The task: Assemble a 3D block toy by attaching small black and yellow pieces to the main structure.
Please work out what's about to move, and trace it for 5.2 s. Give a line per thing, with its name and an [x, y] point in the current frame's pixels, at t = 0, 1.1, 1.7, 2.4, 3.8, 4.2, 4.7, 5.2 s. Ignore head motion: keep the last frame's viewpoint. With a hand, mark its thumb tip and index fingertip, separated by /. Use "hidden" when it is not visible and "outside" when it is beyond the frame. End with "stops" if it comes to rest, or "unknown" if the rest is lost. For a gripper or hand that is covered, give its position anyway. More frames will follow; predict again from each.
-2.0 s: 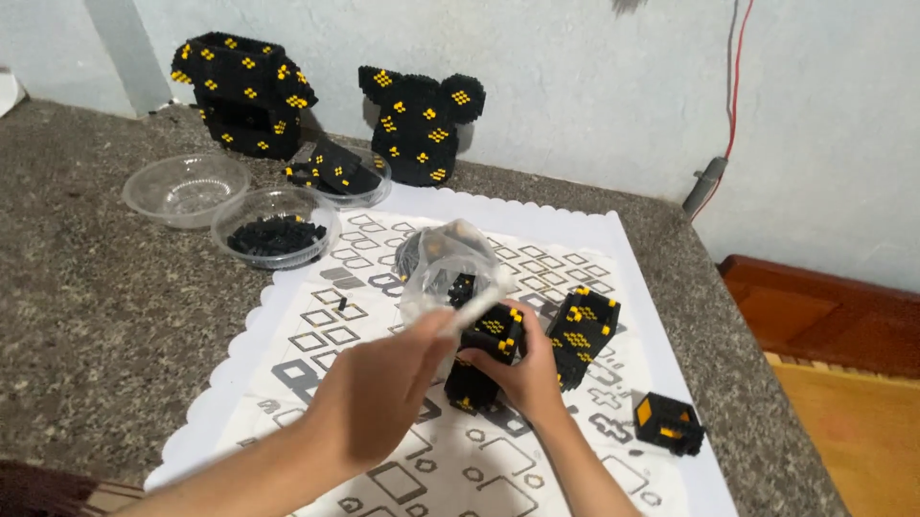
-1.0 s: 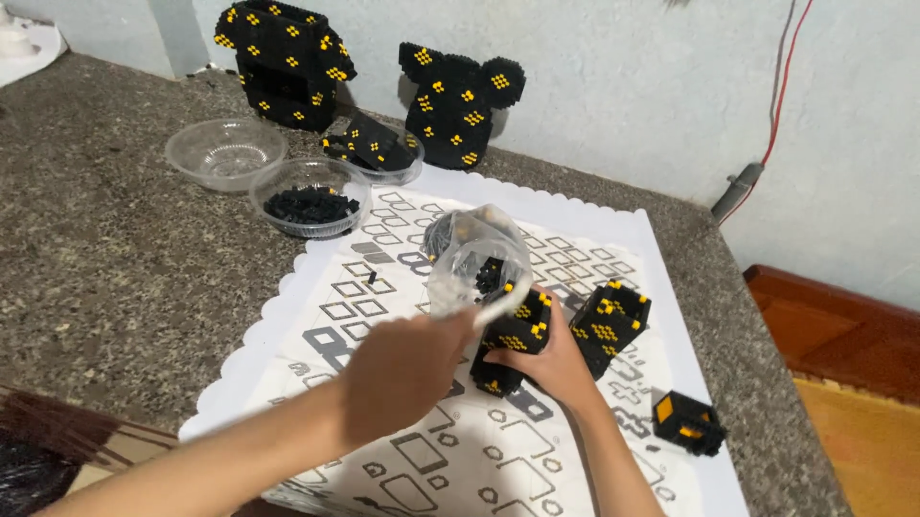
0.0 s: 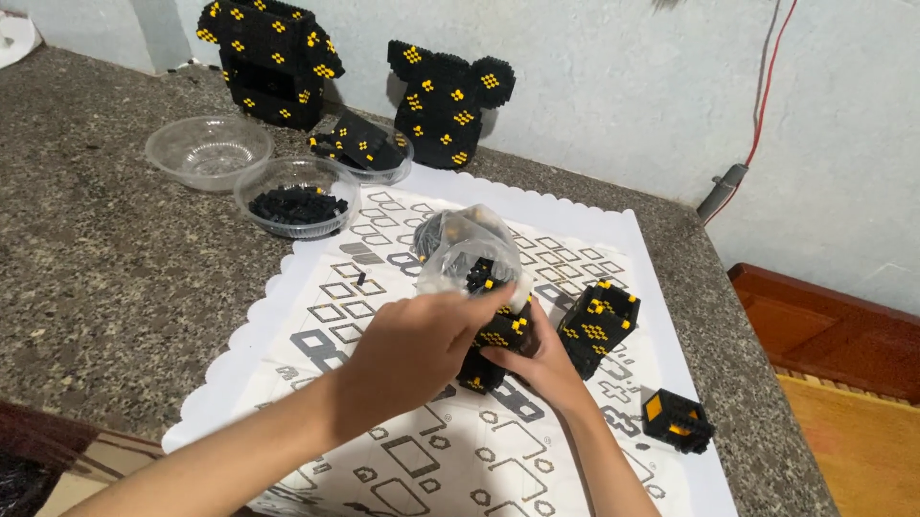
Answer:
small white plastic hammer: [506, 300] [481, 296] [487, 304] [489, 285] [488, 322] [505, 298] [491, 326] [499, 329]
black and yellow block leg section: [496, 342] [487, 342] [488, 344] [480, 342] [478, 336] [477, 345] [481, 338] [494, 339]
second black and yellow block leg section: [595, 327] [587, 330] [566, 346] [577, 331] [591, 327] stops
left hand: [475, 316]/[504, 292] [464, 317]/[475, 273] [469, 323]/[480, 284] [468, 293]/[473, 298] [431, 344]/[485, 298] [445, 349]/[495, 301] [439, 352]/[480, 311] [450, 365]/[501, 309]
right hand: [488, 355]/[501, 297] [619, 287]/[636, 275] [630, 284]/[588, 292] [588, 308]/[601, 281] [446, 371]/[483, 300] [460, 377]/[478, 311] [475, 376]/[491, 287] [463, 374]/[496, 297]

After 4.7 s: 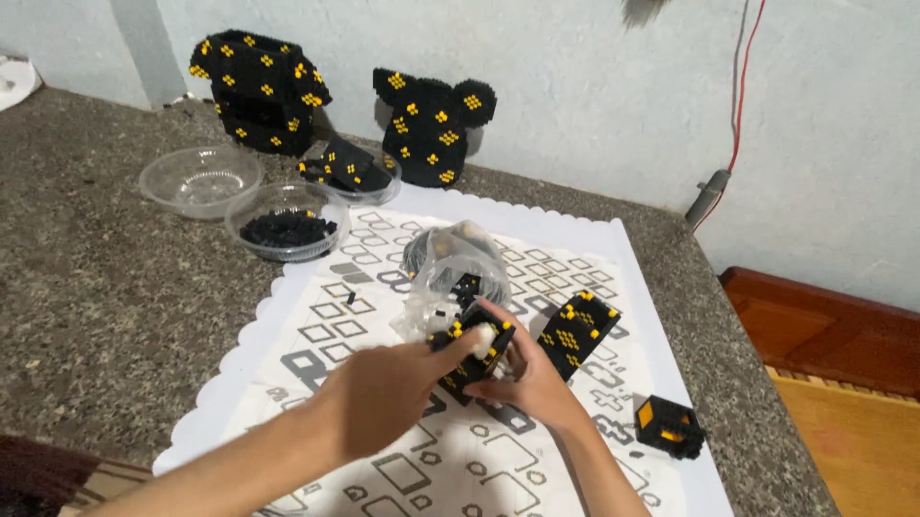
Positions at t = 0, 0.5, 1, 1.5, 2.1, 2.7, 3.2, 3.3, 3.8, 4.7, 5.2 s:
small white plastic hammer: [479, 342] [486, 344] [503, 339] [562, 320] [517, 345] [568, 298] [510, 269] [488, 298] [472, 322] [512, 341] [487, 341]
black and yellow block leg section: [471, 353] [485, 354] [486, 363] [496, 367] [486, 353] [500, 362] [482, 362] [482, 363] [485, 364] stops
left hand: [429, 368]/[468, 327] [440, 381]/[488, 324] [446, 367]/[501, 321] [501, 357]/[544, 315] [453, 377]/[516, 332] [494, 337]/[545, 305] [453, 323]/[505, 283] [454, 314]/[492, 280] [419, 356]/[464, 308] [445, 384]/[494, 325] [433, 375]/[482, 322]
right hand: [467, 391]/[480, 303] [455, 390]/[486, 313] [463, 386]/[496, 311] [465, 388]/[487, 319] [468, 386]/[482, 326] [460, 394]/[476, 337] [461, 393]/[480, 333] [461, 392]/[480, 331] [462, 393]/[481, 334] [471, 390]/[486, 340] [463, 397]/[484, 332]

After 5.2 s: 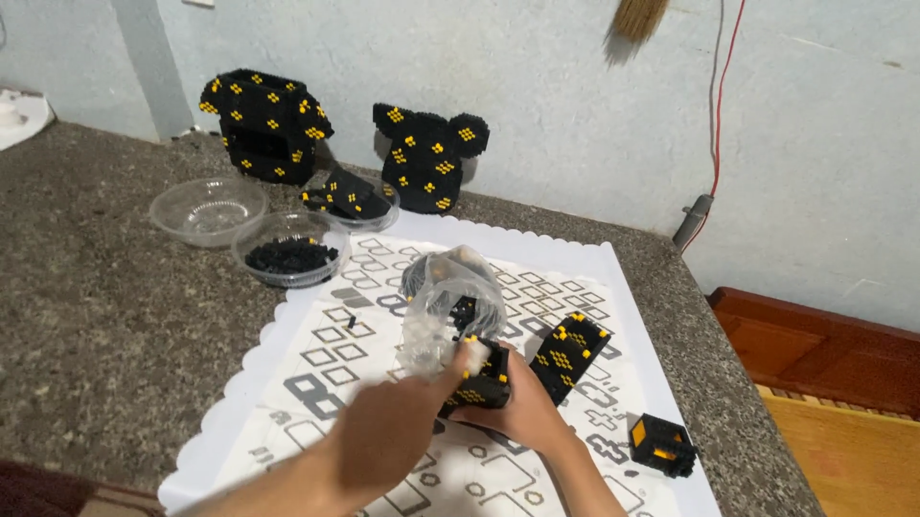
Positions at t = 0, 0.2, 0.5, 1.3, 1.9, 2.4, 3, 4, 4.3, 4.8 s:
small white plastic hammer: [473, 358] [516, 339] [501, 362] [420, 340] [365, 326] stops
black and yellow block leg section: [479, 379] [485, 376] [480, 369] [482, 370] [502, 369] [505, 370] [501, 372] [506, 366] [504, 362] [506, 357]
second black and yellow block leg section: [568, 356] [568, 356] [568, 356] [568, 356] [575, 351] [556, 369] [536, 367] [536, 356] stops
left hand: [423, 393]/[469, 340] [449, 408]/[499, 349] [469, 418]/[502, 354] [369, 329]/[400, 290] [503, 414]/[525, 325] [514, 398]/[510, 313] [511, 391]/[509, 330] [517, 374]/[511, 311] [512, 376]/[513, 311] [506, 394]/[526, 321]
right hand: [453, 415]/[473, 351] [456, 410]/[472, 356] [464, 405]/[481, 371] [464, 402]/[500, 334] [621, 328]/[635, 309] [612, 325]/[586, 318] [597, 327]/[561, 321] [659, 289]/[586, 277] [644, 297]/[567, 290] [658, 297]/[572, 286]

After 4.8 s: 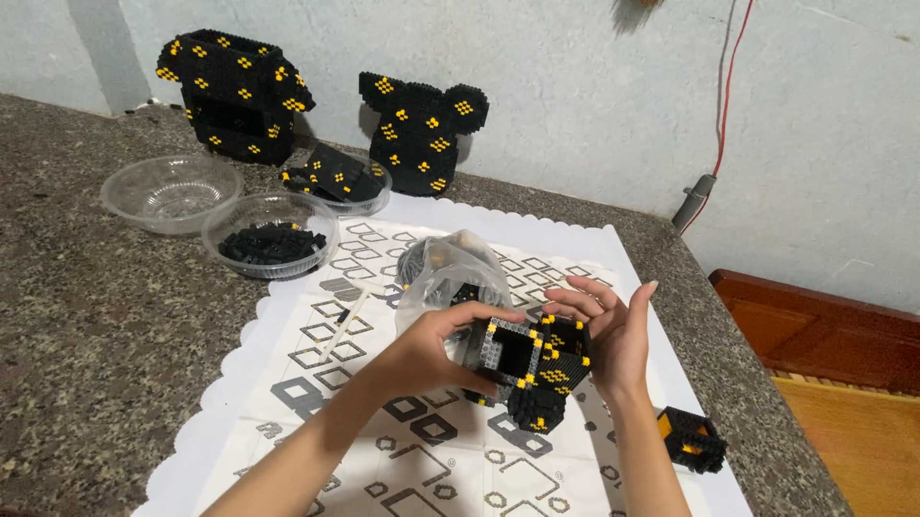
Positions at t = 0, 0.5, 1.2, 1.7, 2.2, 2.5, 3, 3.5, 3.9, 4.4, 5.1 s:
black and yellow block leg section: [499, 358] [505, 362] [483, 360] [476, 362] [482, 370] [482, 357] [470, 355] [483, 353] [474, 343] [458, 333] [465, 333]
left hand: [500, 399]/[519, 318] [504, 405]/[525, 328] [472, 318]/[487, 309] [470, 311]/[480, 301] [477, 317]/[484, 312] [469, 311]/[475, 300] [461, 312]/[467, 302] [466, 329]/[484, 305] [455, 395]/[490, 291] [437, 350]/[477, 303] [441, 335]/[482, 292]
right hand: [657, 288]/[565, 277] [582, 341]/[549, 299] [480, 386]/[507, 310] [485, 386]/[519, 293] [476, 384]/[510, 297] [453, 382]/[508, 292] [456, 369]/[511, 294] [465, 368]/[506, 320] [465, 375]/[510, 307] [500, 342]/[499, 298] [506, 340]/[487, 307]

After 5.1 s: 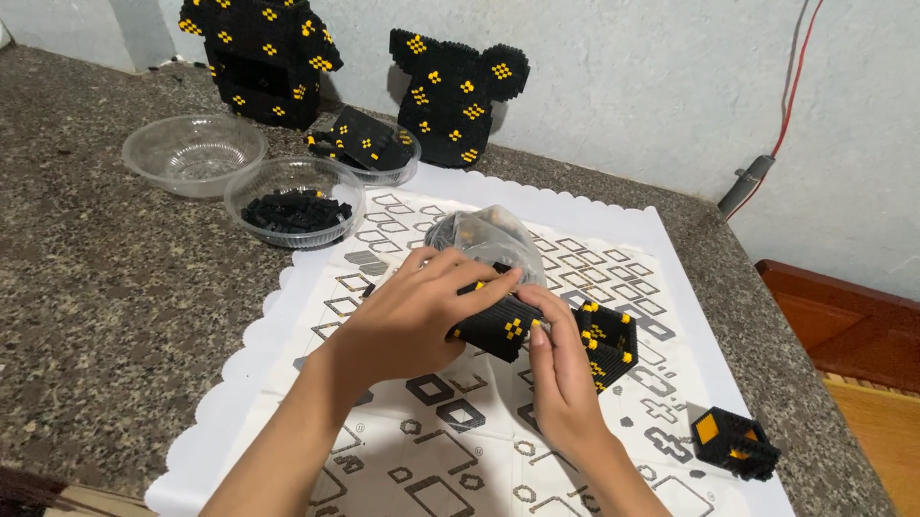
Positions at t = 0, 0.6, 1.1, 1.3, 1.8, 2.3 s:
black and yellow block leg section: [493, 319] [505, 315] [511, 287] [508, 281] [509, 281] [508, 291]
left hand: [467, 319]/[514, 275] [487, 305]/[520, 280] [500, 299]/[523, 293] [507, 294]/[523, 293] [501, 297]/[537, 291] [498, 313]/[548, 278]
right hand: [539, 329]/[519, 292] [549, 327]/[549, 274] [542, 343]/[581, 282] [546, 357]/[587, 285] [551, 350]/[599, 279] [566, 336]/[562, 272]

